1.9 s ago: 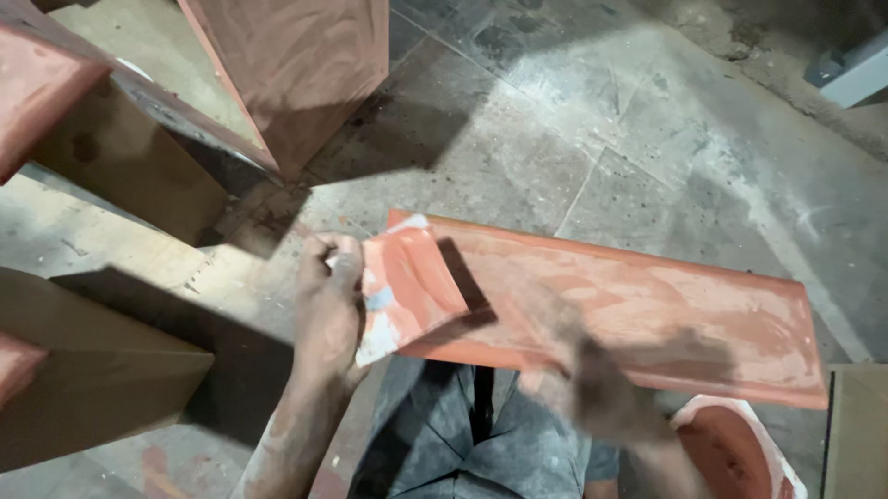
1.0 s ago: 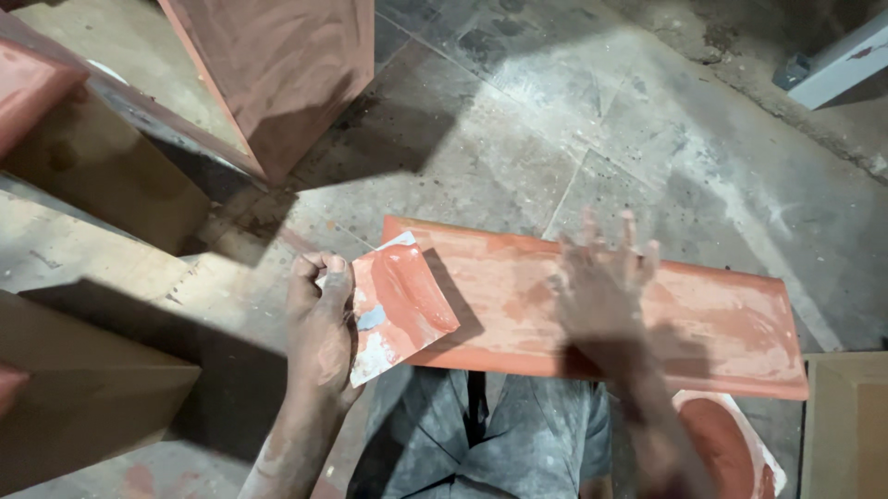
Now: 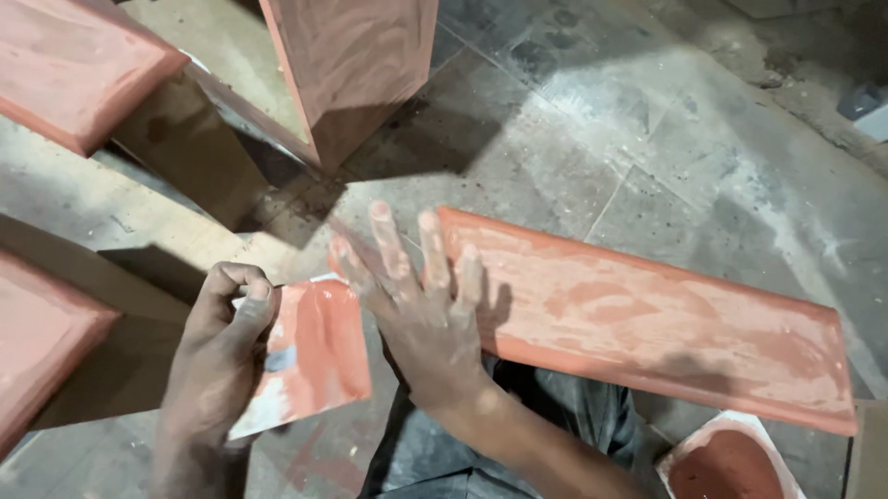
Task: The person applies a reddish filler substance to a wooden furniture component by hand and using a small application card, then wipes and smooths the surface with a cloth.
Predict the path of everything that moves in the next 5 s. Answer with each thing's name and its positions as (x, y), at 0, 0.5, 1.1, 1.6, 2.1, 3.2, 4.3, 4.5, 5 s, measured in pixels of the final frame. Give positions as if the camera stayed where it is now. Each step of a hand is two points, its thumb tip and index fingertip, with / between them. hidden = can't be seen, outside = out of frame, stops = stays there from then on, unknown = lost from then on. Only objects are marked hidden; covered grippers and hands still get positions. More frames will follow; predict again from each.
filler-smeared application card: (305, 353) (311, 355) (458, 372) (527, 385) (687, 429) (538, 339) (400, 234) (409, 205) (524, 202)
wooden drawer with reddish front: (638, 319) (638, 319) (638, 319) (638, 319) (638, 319) (638, 319) (620, 250) (619, 212) (675, 157)
left hand: (261, 291)/(259, 294) (283, 290)/(283, 290) (445, 298)/(443, 305) (522, 312)/(515, 321) (676, 347)/(668, 342) (524, 274)/(522, 262) (362, 219)/(377, 234) (364, 191)/(377, 198) (487, 170)/(486, 175)
right hand: (365, 278)/(341, 236) (452, 303)/(444, 243) (611, 299)/(596, 253) outside/(883, 374) (749, 420)/(800, 348) (723, 452)/(743, 433) (743, 249)/(710, 211) (733, 199)/(715, 174) (832, 118)/(771, 84)

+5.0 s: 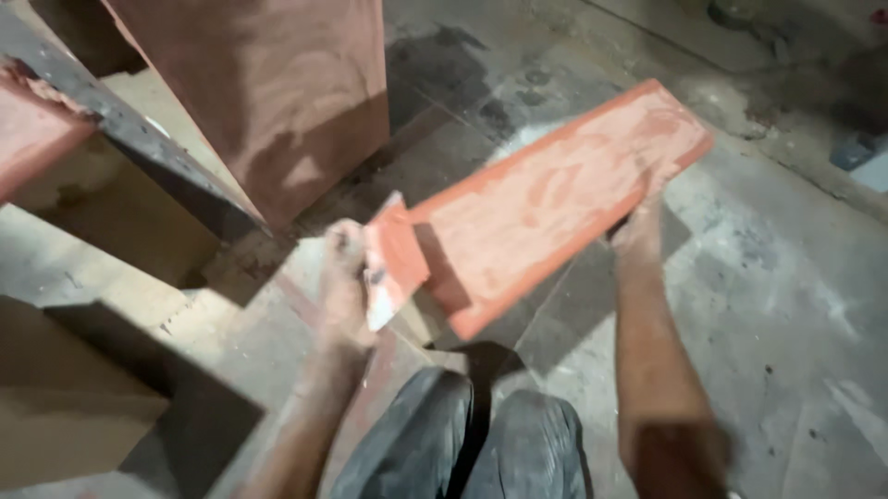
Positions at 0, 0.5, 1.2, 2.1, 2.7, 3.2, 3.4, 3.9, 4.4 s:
filler-smeared application card: (394, 261) (516, 319) (540, 476) (453, 426) (439, 306) (457, 305) (461, 314) (466, 324) (456, 320)
wooden drawer with reddish front: (549, 211) (625, 218) (621, 296) (591, 285) stops
left hand: (354, 235)/(355, 239) (471, 278)/(476, 283) (500, 429)/(500, 434) (451, 377)/(441, 353) (409, 277)/(410, 268) (442, 276)/(440, 269) (446, 279)/(443, 269) (460, 289)/(459, 276) (453, 283)/(453, 270)
right hand: (674, 170)/(634, 143) (679, 333)/(625, 285) (712, 416)/(637, 369) (661, 439)/(685, 395) (527, 380)/(507, 335) (607, 143)/(588, 127) (612, 147)/(581, 134) (608, 147)/(562, 133) (602, 164)/(549, 163)

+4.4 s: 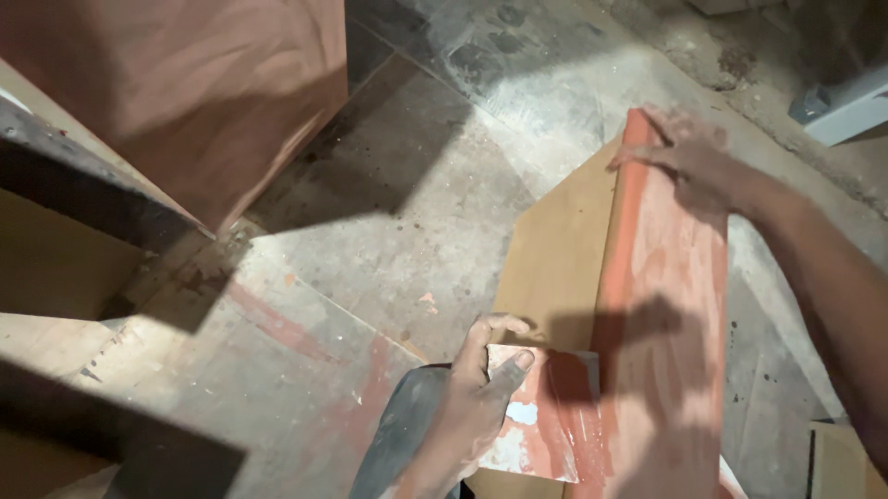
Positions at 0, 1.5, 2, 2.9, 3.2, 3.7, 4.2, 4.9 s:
filler-smeared application card: (538, 413) (533, 473) (501, 465) (466, 493) (453, 495) outside outside (528, 455)
left hand: (531, 357)/(524, 331) (519, 410)/(509, 377) (482, 407)/(476, 382) (438, 447)/(432, 419) (424, 453)/(418, 425) (444, 491)/(443, 462) outside/(507, 489) (508, 399)/(505, 369)
right hand: (684, 174)/(617, 163) (688, 303)/(609, 282) (624, 449)/(572, 429) (656, 473)/(599, 418) outside outside outside/(591, 484) (667, 173)/(642, 152)

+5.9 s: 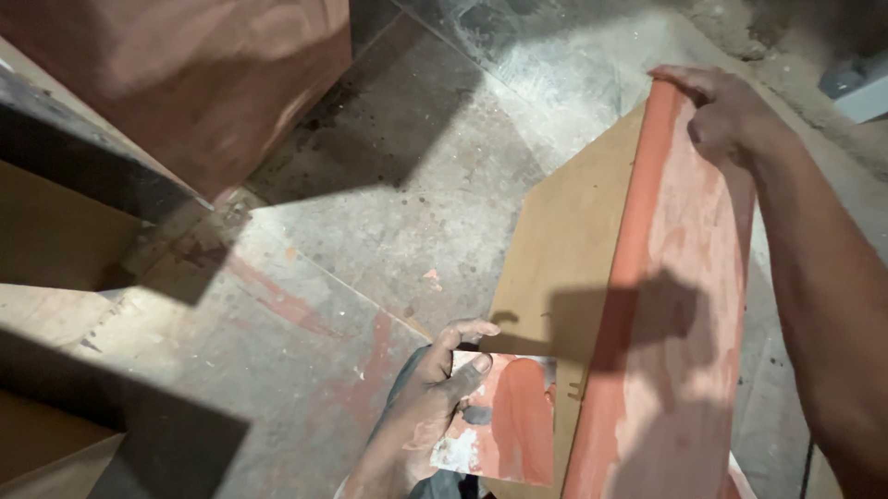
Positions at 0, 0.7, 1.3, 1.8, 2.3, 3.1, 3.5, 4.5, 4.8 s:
filler-smeared application card: (498, 416) (508, 454) (484, 498) outside outside (521, 476) (528, 457) (533, 493) outside
left hand: (490, 359)/(496, 335) (499, 397)/(510, 360) (473, 441)/(483, 398) (463, 454)/(472, 410) outside/(565, 459) (509, 414)/(511, 359) (514, 398)/(518, 365) (522, 434)/(524, 389) (513, 455)/(517, 409)
right hand: (703, 131)/(659, 81) (682, 214)/(629, 170) (619, 489)/(555, 460) outside outside (693, 349)/(683, 314) (711, 86)/(718, 55) (691, 249)/(678, 221) (656, 380)/(608, 357)

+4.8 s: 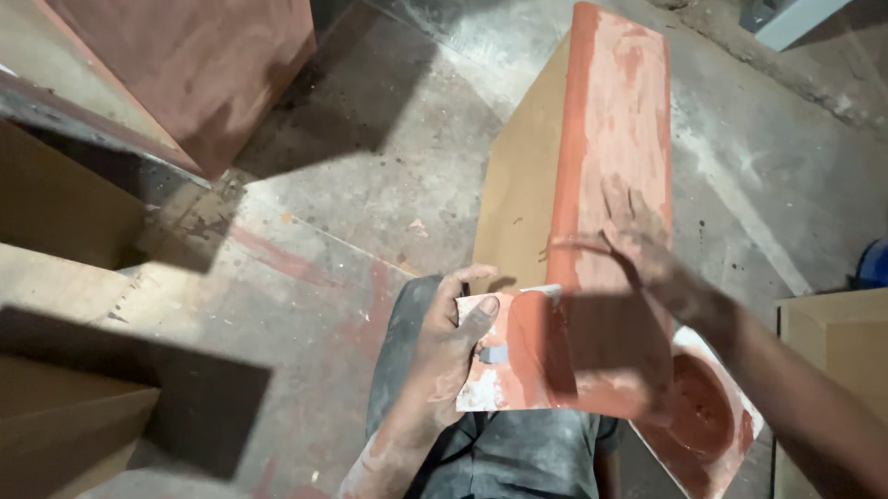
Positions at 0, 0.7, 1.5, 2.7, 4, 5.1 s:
filler-smeared application card: (513, 349) (486, 384) (526, 305) (514, 332) (524, 446) (436, 382)
left hand: (496, 300)/(495, 273) (469, 334)/(468, 299) (507, 268)/(507, 237) (487, 290)/(486, 266) (502, 384)/(504, 357) (417, 340)/(413, 311)
right hand: (609, 239)/(572, 240) (624, 405)/(604, 348) (648, 312)/(633, 233) (604, 95)/(586, 83) (575, 428)/(562, 392) (593, 379)/(590, 327)

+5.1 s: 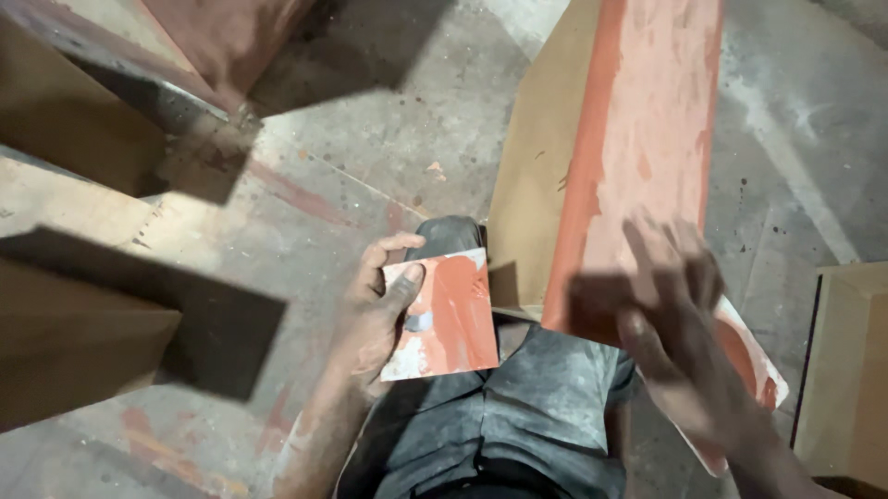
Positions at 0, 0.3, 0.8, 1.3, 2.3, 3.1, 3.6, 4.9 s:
filler-smeared application card: (440, 315) (448, 311) (499, 364) (513, 364) (493, 352) (529, 334) (516, 334) (525, 330)
left hand: (423, 270)/(421, 241) (432, 270)/(432, 242) (487, 304)/(491, 273) (494, 294)/(506, 246) (483, 282)/(491, 237) (514, 259)/(517, 209) (507, 249)/(510, 195) (516, 247)/(518, 184)
right hand: (608, 322)/(610, 266) (586, 313)/(579, 279) (592, 335)/(618, 285) (604, 371)/(603, 340) (550, 404)/(515, 354) (607, 294)/(603, 253) (606, 354)/(605, 323) (707, 324)/(607, 301)

